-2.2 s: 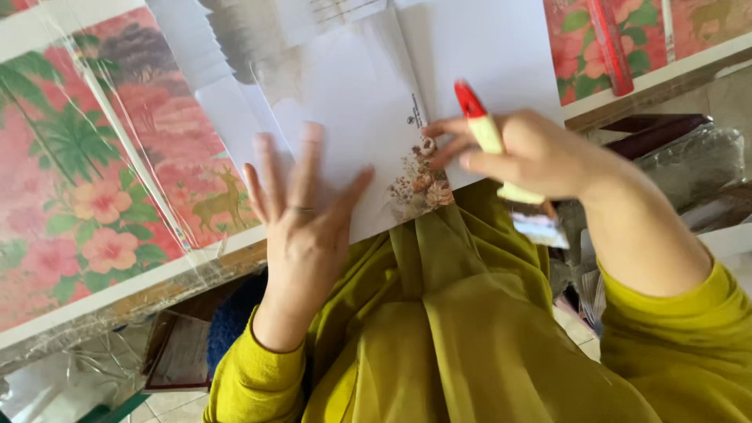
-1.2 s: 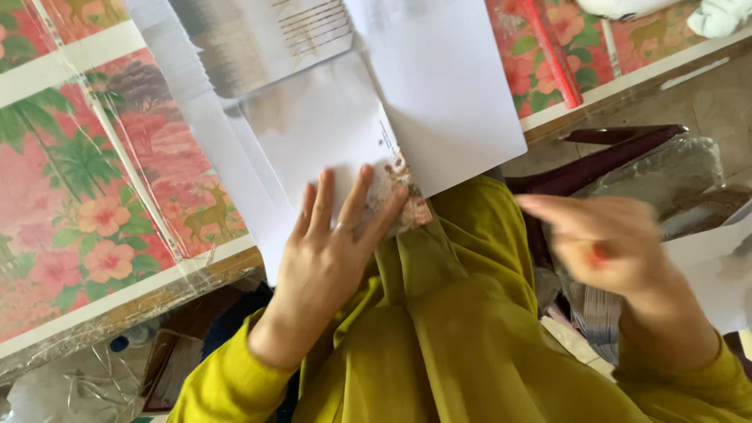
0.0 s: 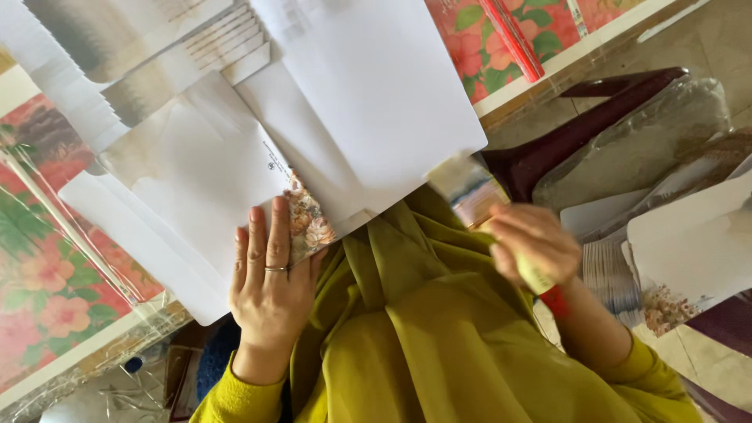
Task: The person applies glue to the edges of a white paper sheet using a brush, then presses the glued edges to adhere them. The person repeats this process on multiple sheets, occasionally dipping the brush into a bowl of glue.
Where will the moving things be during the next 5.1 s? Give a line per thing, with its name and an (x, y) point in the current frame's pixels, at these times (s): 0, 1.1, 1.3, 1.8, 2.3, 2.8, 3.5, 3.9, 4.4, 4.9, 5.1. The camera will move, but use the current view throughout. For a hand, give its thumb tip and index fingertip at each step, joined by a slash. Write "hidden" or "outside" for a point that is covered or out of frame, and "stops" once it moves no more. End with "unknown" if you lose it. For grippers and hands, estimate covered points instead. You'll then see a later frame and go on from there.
yellow glue brush with red tip: (503, 235) (355, 193) (359, 186) (370, 64) (496, 243) (441, 268) (635, 206) (377, 184) (354, 181) (570, 225) (445, 255)
bunch of folded floral envelopes: (206, 194) (156, 221) (112, 201) (239, 197) (184, 203) (193, 198) (153, 210) (190, 201) (194, 197) (182, 207) (179, 205)
white envelope sheet: (364, 118) (257, 168) (258, 169) hidden hidden hidden hidden hidden hidden hidden hidden
white envelope sheet: hidden (357, 125) (357, 125) (357, 125) (357, 125) (357, 125) (250, 97) (305, 159) (295, 107) hidden hidden
left hand: (328, 248)/(301, 213) (249, 263)/(228, 220) (225, 306)/(208, 293) (328, 278)/(329, 267) (318, 254)/(294, 237) (324, 246)/(298, 226) (257, 268)/(269, 272) (307, 258)/(301, 246) (293, 278)/(286, 251) (304, 256)/(291, 234) (319, 260)/(292, 251)
right hand: (498, 238)/(498, 229) (353, 204)/(321, 140) (345, 199)/(327, 134) (300, 34)/(282, 31) (499, 269)/(491, 264) (446, 284)/(439, 282) (658, 161)/(642, 158) (363, 191)/(347, 167) (345, 197)/(327, 157) (615, 262)/(588, 231) (452, 268)/(447, 264)

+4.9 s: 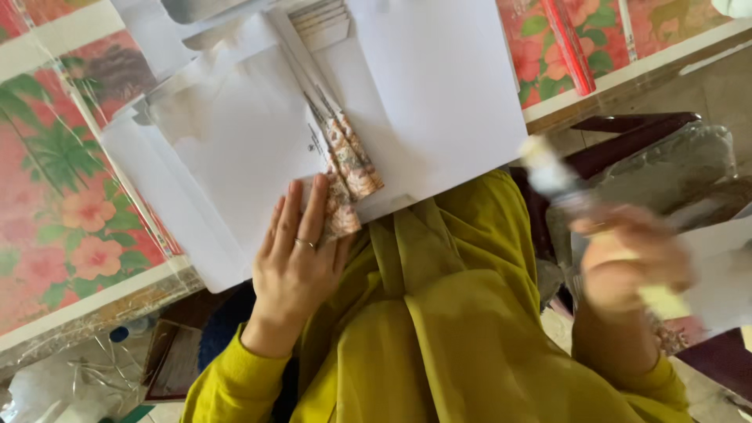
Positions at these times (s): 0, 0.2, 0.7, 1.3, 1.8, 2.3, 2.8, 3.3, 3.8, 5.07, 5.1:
yellow glue brush with red tip: (605, 229) (474, 248) (482, 244) (582, 183) (399, 177) (411, 176) (494, 55) (488, 249) (474, 244) (383, 175) (380, 179)
bunch of folded floral envelopes: (241, 159) (239, 156) (248, 147) (241, 152) (213, 156) (259, 141) (272, 168) (242, 149) (253, 143) (161, 182) (136, 156)
white envelope sheet: (423, 106) (423, 106) (423, 106) (435, 98) (327, 134) (365, 78) hidden hidden hidden hidden hidden
white envelope sheet: hidden hidden hidden hidden (446, 77) (446, 77) (446, 77) (446, 77) (446, 77) (304, 137) (300, 132)
left hand: (348, 225)/(339, 202) (364, 231)/(334, 221) (361, 223)/(338, 206) (343, 225)/(332, 212) (286, 232)/(293, 222) (332, 229)/(341, 226) (321, 269)/(330, 260) (364, 227)/(339, 206) (368, 224)/(341, 204) (214, 294)/(191, 241) (223, 290)/(201, 241)
right hand: (648, 268)/(622, 236) (478, 261)/(476, 256) (476, 253)/(473, 247) (552, 150)/(530, 119) (402, 188)/(384, 123) (402, 171)/(381, 122) outside/(434, 10) (487, 258)/(484, 253) (473, 257)/(469, 251) (394, 196)/(382, 122) (397, 194)/(381, 123)

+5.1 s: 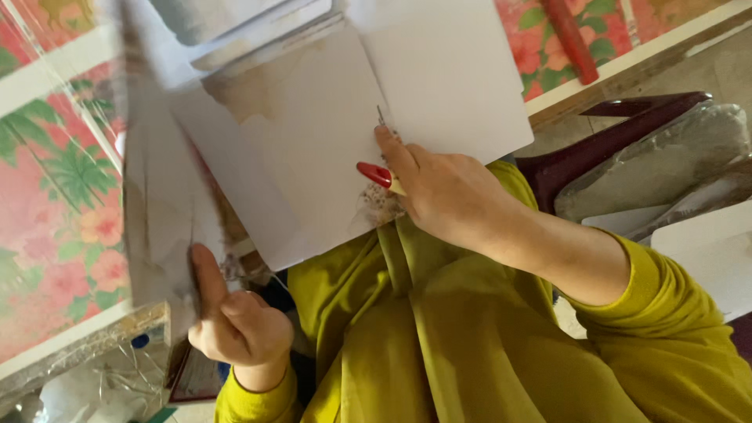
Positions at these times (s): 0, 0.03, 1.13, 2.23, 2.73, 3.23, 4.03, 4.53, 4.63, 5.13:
yellow glue brush with red tip: (385, 180) (382, 183) (514, 224) (549, 178) (440, 171) (386, 180) (430, 61) (576, 223) (505, 235) (463, 244)
bunch of folded floral envelopes: (170, 200) (146, 177) (249, 157) (251, 164) (247, 163) (137, 161) (296, 165) (252, 172) (250, 163) (259, 160)
white envelope sheet: (447, 76) (447, 76) (447, 76) (468, 99) (368, 137) (307, 149) hidden hidden hidden hidden
left hand: (226, 305)/(202, 254) (235, 301)/(211, 254) (364, 225)/(343, 205) (365, 239)/(338, 229) (340, 226)/(345, 217) (223, 277)/(204, 276) (365, 241)/(372, 231) (352, 231)/(339, 206) (357, 231)/(345, 214) (363, 226)/(350, 215)
right hand: (397, 199)/(381, 128) (400, 197)/(381, 129) (504, 238)/(501, 233) (513, 156)/(470, 108) (404, 170)/(388, 117) (398, 198)/(381, 131) (383, 34)/(356, 45) (625, 213)/(630, 195) (536, 219)/(529, 208) (469, 265)/(463, 261)

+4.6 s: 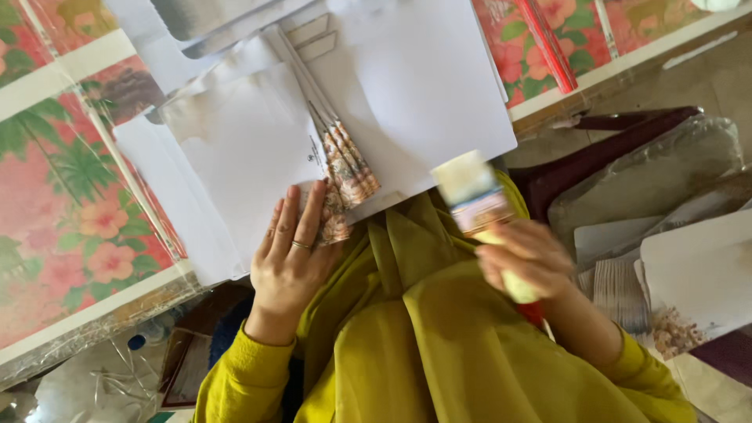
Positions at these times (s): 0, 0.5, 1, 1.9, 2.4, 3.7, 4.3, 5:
yellow glue brush with red tip: (493, 237) (452, 245) (627, 212) (375, 177) (436, 146) (466, 236) (573, 178) (381, 178)
bunch of folded floral envelopes: (244, 159) (254, 156) (245, 162) (181, 169) (279, 161) (244, 159) (242, 169) (182, 168)
white envelope sheet: (411, 100) (411, 100) (437, 100) (307, 140) hidden hidden hidden hidden
white envelope sheet: hidden hidden hidden (430, 82) (430, 82) (430, 82) (444, 95) (307, 139)
left hand: (345, 227)/(335, 210) (352, 222)/(340, 211) (332, 225)/(324, 210) (224, 262)/(218, 233) (353, 235)/(354, 231) (353, 226)/(335, 217) (338, 225)/(319, 211) (228, 260)/(238, 248)
right hand: (524, 221)/(517, 211) (457, 265)/(451, 261) (626, 203)/(610, 203) (382, 192)/(369, 129) (380, 130)/(364, 106) (465, 249)/(463, 250) (555, 147)/(533, 136) (390, 192)/(375, 132)

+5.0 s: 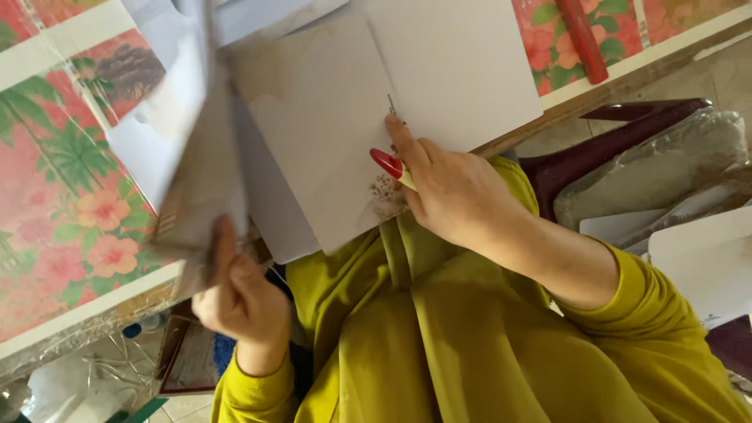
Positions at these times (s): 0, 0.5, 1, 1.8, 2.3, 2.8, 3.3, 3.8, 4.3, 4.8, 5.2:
yellow glue brush with red tip: (397, 170) (407, 184) (444, 43) (488, 229) (511, 224) (563, 207) (415, 176) (477, 177) (690, 136) (479, 231) (481, 235)
bunch of folded floral envelopes: (188, 159) (231, 141) (296, 153) (256, 153) (259, 145) (276, 147) (223, 145) (326, 152) (199, 70) (275, 145) (274, 146)
white envelope sheet: (323, 129) (368, 111) hidden hidden hidden hidden hidden hidden hidden hidden hidden
white envelope sheet: (458, 71) (458, 71) (458, 71) (458, 71) (458, 71) (505, 94) (350, 135) hidden hidden hidden hidden
left hand: (240, 257)/(248, 243) (337, 216)/(322, 198) (377, 239)/(386, 226) (380, 215)/(350, 198) (380, 219)/(355, 190) (382, 219)/(366, 197) (262, 269)/(270, 235) (401, 244)/(403, 230) (338, 152)/(333, 129) (394, 209)/(368, 191) (394, 212)/(371, 195)
right hand: (406, 185)/(393, 122) (415, 188)/(391, 132) (390, 12)/(367, 14) (487, 238)/(486, 239) (496, 229)/(503, 223) (550, 146)/(544, 157) (423, 190)/(417, 116) (457, 167)/(457, 165) outside/(735, 93) (482, 240)/(474, 237) (480, 245)/(481, 245)

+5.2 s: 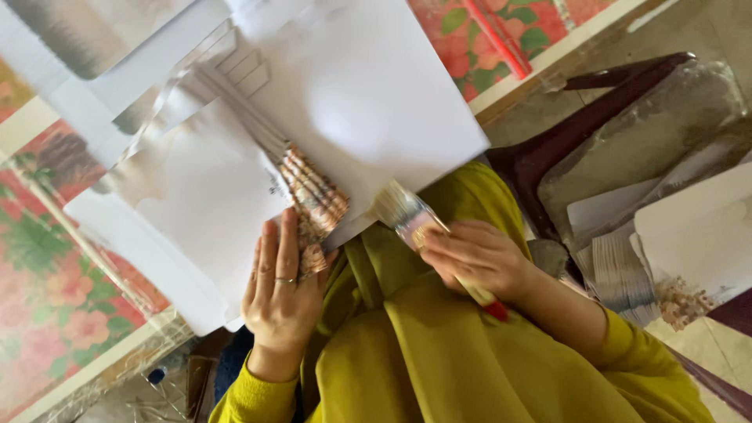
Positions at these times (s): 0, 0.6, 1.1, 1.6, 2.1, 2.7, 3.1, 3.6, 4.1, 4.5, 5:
yellow glue brush with red tip: (439, 249) (555, 187) (345, 195) (635, 132) (443, 240) (490, 220) (566, 170) (349, 187) (465, 157) (328, 96) outside
bunch of folded floral envelopes: (200, 206) (202, 208) (160, 215) (173, 228) (194, 200) (195, 195) (190, 195) (200, 203) (248, 196) (258, 217) outside
white envelope sheet: (376, 118) (396, 112) (268, 174) hidden hidden hidden hidden hidden hidden hidden hidden
white envelope sheet: hidden hidden (373, 112) (373, 112) (373, 112) (373, 112) (406, 105) (335, 170) hidden hidden hidden
left hand: (337, 245)/(312, 232) (318, 252)/(291, 232) (218, 310)/(231, 326) (254, 331)/(203, 310) (327, 250)/(297, 228) (325, 247)/(297, 232) (314, 256)/(282, 224) (270, 278)/(274, 266) (317, 271)/(338, 249) (336, 281)/(345, 275) (89, 289)/(20, 268)
right hand: (441, 259)/(439, 259) (530, 157)/(508, 162) (344, 214)/(327, 153) (675, 83)/(657, 109) (445, 249)/(440, 250) (475, 232)/(472, 229) (542, 143)/(528, 154) (347, 206)/(328, 143) (394, 159)/(370, 156) (279, 97)/(285, 118) outside

